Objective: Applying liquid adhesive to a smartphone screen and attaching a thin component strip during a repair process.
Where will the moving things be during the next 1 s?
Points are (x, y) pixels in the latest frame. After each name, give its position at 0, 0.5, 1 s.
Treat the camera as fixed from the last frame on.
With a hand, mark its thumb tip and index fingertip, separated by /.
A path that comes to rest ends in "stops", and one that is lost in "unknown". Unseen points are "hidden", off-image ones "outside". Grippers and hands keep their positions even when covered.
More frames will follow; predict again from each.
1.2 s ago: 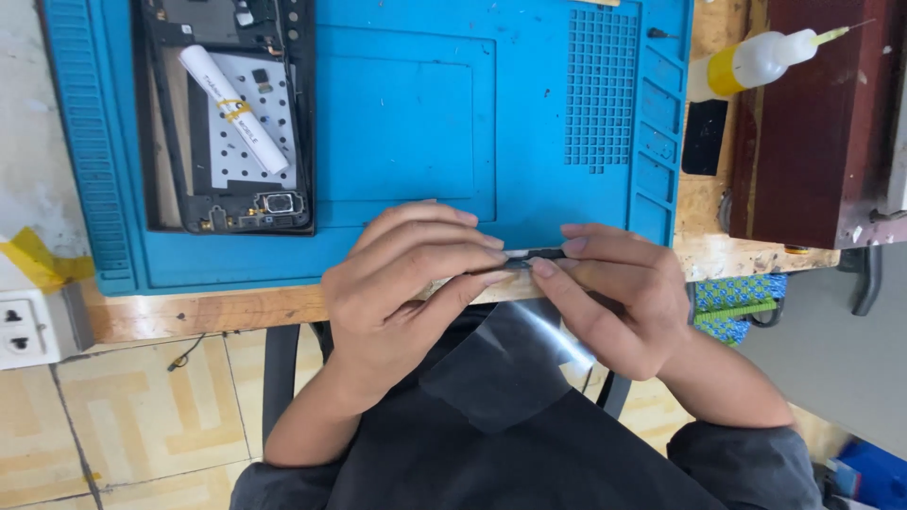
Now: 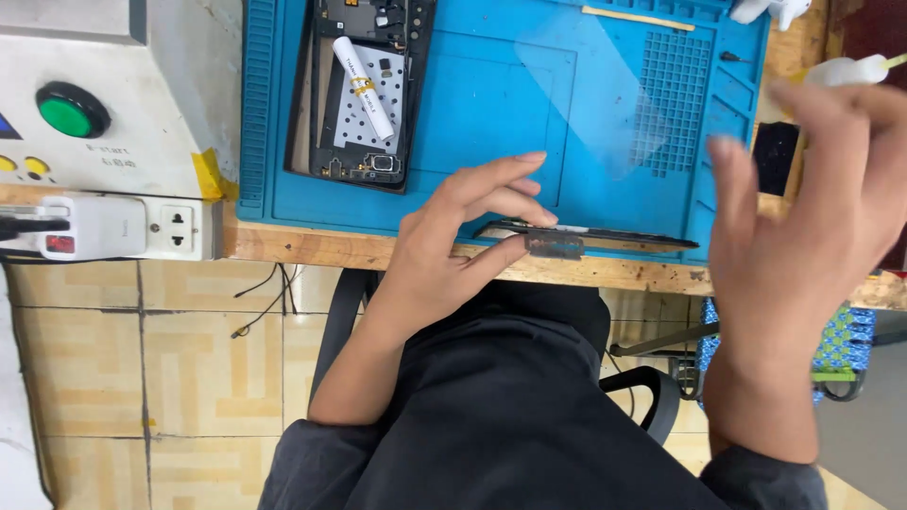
thin black smartphone screen: (584, 235) (541, 216) (536, 212)
small metal razor blade: (554, 246) (533, 224) (532, 224)
left hand: (535, 237)/(529, 162) (520, 223)/(504, 139) (510, 225)/(516, 185)
right hand: (721, 114)/(776, 96) (553, 222)/(543, 208) (548, 215)/(545, 213)

